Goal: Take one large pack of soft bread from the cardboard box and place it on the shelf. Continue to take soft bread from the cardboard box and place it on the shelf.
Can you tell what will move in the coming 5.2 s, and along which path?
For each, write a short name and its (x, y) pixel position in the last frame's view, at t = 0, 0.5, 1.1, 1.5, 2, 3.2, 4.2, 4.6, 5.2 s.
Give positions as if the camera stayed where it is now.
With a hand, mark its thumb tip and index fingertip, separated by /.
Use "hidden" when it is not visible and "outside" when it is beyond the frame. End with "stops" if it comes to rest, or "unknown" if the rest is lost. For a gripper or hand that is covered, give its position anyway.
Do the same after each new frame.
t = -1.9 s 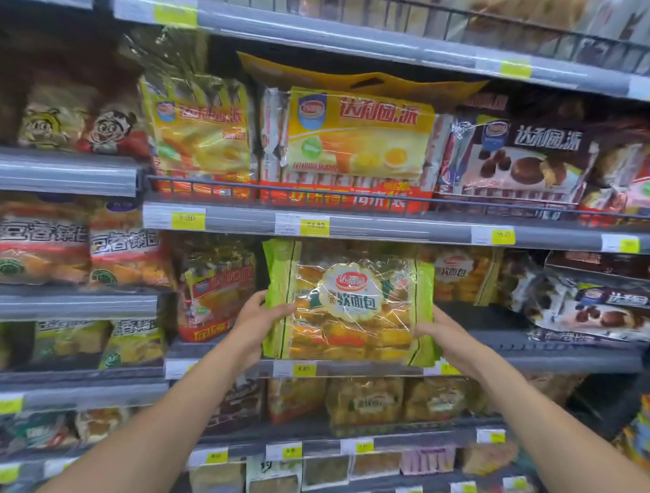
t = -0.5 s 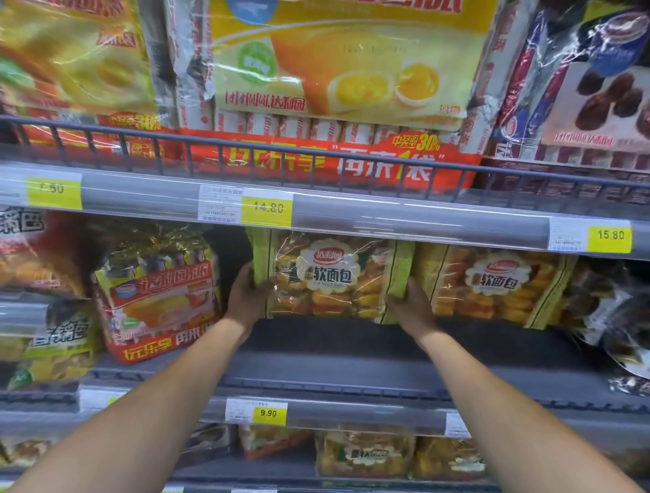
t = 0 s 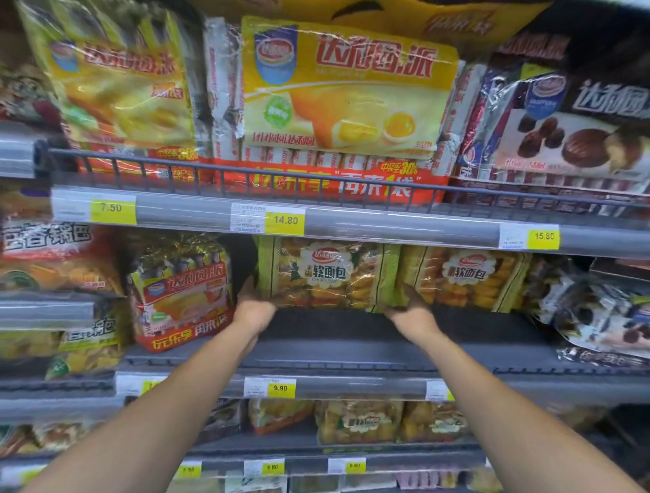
left hand: (285, 296)/(261, 274) (346, 376)/(333, 329) outside outside outside outside outside outside outside
right hand: (381, 304)/(400, 283) (449, 387)/(460, 355) outside outside outside outside outside outside outside

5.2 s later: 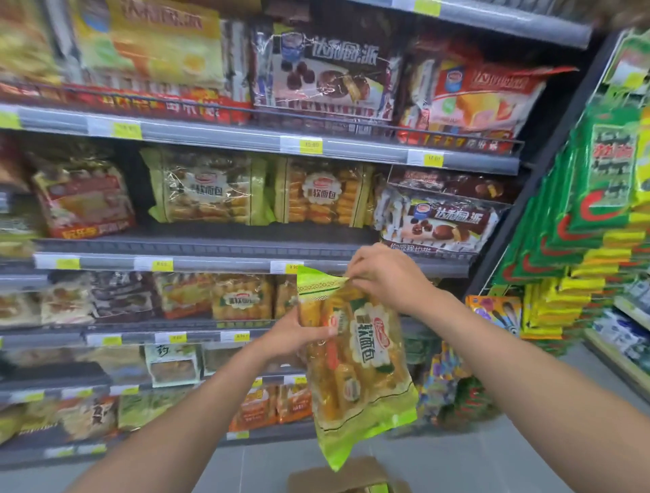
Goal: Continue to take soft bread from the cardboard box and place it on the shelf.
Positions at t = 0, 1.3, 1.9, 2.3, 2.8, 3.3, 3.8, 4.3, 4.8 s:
green-edged soft bread pack: (354, 361) (169, 242) (184, 254) (215, 213) (220, 212) (221, 220) (220, 212) (214, 203) (214, 203)
left hand: (343, 333)/(328, 314) (20, 229)/(85, 237) (73, 233)/(90, 233) (127, 183)/(137, 187) (159, 188)/(158, 188) (156, 201)/(155, 197) (145, 207)/(128, 201) (142, 269)/(137, 233) (216, 350)/(226, 315)
right hand: (344, 281)/(343, 278) (186, 271)/(203, 269) (189, 241)/(220, 240) (229, 200)/(259, 207) (238, 190)/(272, 192) (237, 203)/(273, 202) (239, 211)/(270, 213) (231, 270)/(258, 247) (305, 370)/(334, 350)

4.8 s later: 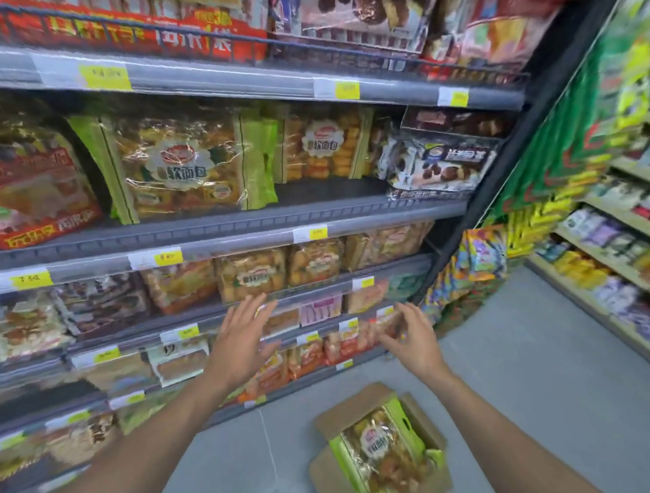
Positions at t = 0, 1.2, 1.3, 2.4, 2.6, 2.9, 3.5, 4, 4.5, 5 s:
green-edged soft bread pack: (414, 480) (411, 470) (408, 474) (424, 456) (423, 434) (420, 377) (381, 269) (283, 271) (281, 247) (259, 205)
left hand: (280, 338)/(276, 299) outside/(384, 467) outside/(383, 469) (404, 481)/(403, 450) (398, 451)/(399, 423) (381, 388)/(380, 352) (264, 234)/(255, 218) (193, 273)/(237, 296) (197, 256)/(194, 235) (188, 240)/(194, 226)
right hand: (378, 334)/(394, 307) (443, 479)/(430, 451) (439, 479)/(424, 453) (458, 444)/(443, 435) (461, 429)/(451, 420) (451, 383)/(447, 369) (410, 230)/(406, 215) (366, 230)/(358, 212) (370, 261)/(378, 189) (351, 217)/(309, 231)

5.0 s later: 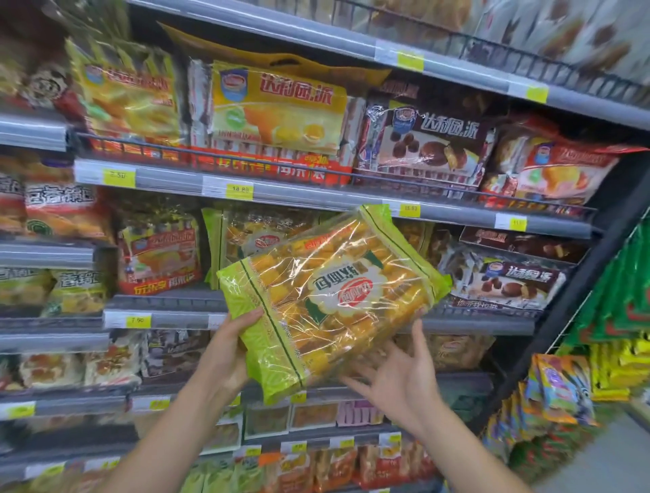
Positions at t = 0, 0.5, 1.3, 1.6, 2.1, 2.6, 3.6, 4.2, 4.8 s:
green-edged soft bread pack: (330, 300) (335, 276) (291, 313) (264, 314) (247, 299) (264, 260) stops
left hand: (266, 315)/(272, 303) (249, 321)/(224, 296) (245, 315)/(237, 287) (213, 319)/(190, 301) (193, 301)/(175, 285) (223, 260)/(210, 250) (228, 266)/(214, 270) (222, 299)/(191, 269) (323, 415)/(321, 362)
right hand: (403, 320)/(363, 324) (349, 289)/(360, 272) (319, 296)/(319, 253) (342, 290)/(378, 255) (305, 319)/(316, 308) (311, 277)/(323, 270) (304, 280)/(313, 271) (318, 306)/(339, 279) (390, 422)/(400, 382)

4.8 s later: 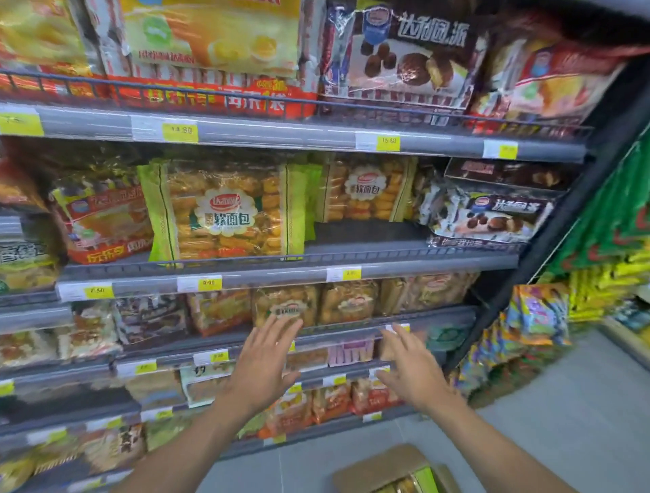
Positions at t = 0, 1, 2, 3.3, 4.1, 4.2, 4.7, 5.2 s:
green-edged soft bread pack: (408, 486) (408, 486) outside (455, 414) (459, 267) (446, 255) (393, 210) (378, 202)
left hand: (305, 367)/(299, 316) outside/(404, 466) outside (403, 402)/(410, 403) (401, 242)/(400, 254) (390, 229)/(390, 238) (347, 189)/(347, 184) (335, 197)/(338, 187)
right hand: (373, 366)/(383, 327) outside/(501, 476) outside (500, 428)/(509, 440) (521, 268)/(536, 288) (508, 254)/(519, 273) (449, 209)/(443, 214) (419, 215)/(427, 212)

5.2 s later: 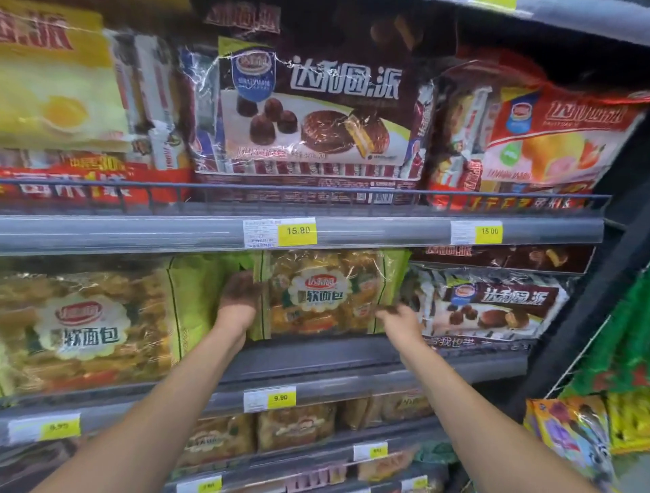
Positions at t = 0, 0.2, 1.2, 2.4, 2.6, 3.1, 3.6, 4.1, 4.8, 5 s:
left hand: (261, 289)/(261, 277) (272, 314)/(253, 277) (276, 313)/(285, 266) (387, 488)/(389, 428) outside outside outside outside outside outside
right hand: (378, 310)/(394, 302) (369, 317)/(396, 309) (354, 331)/(358, 284) (474, 481)/(472, 437) outside outside outside outside outside outside

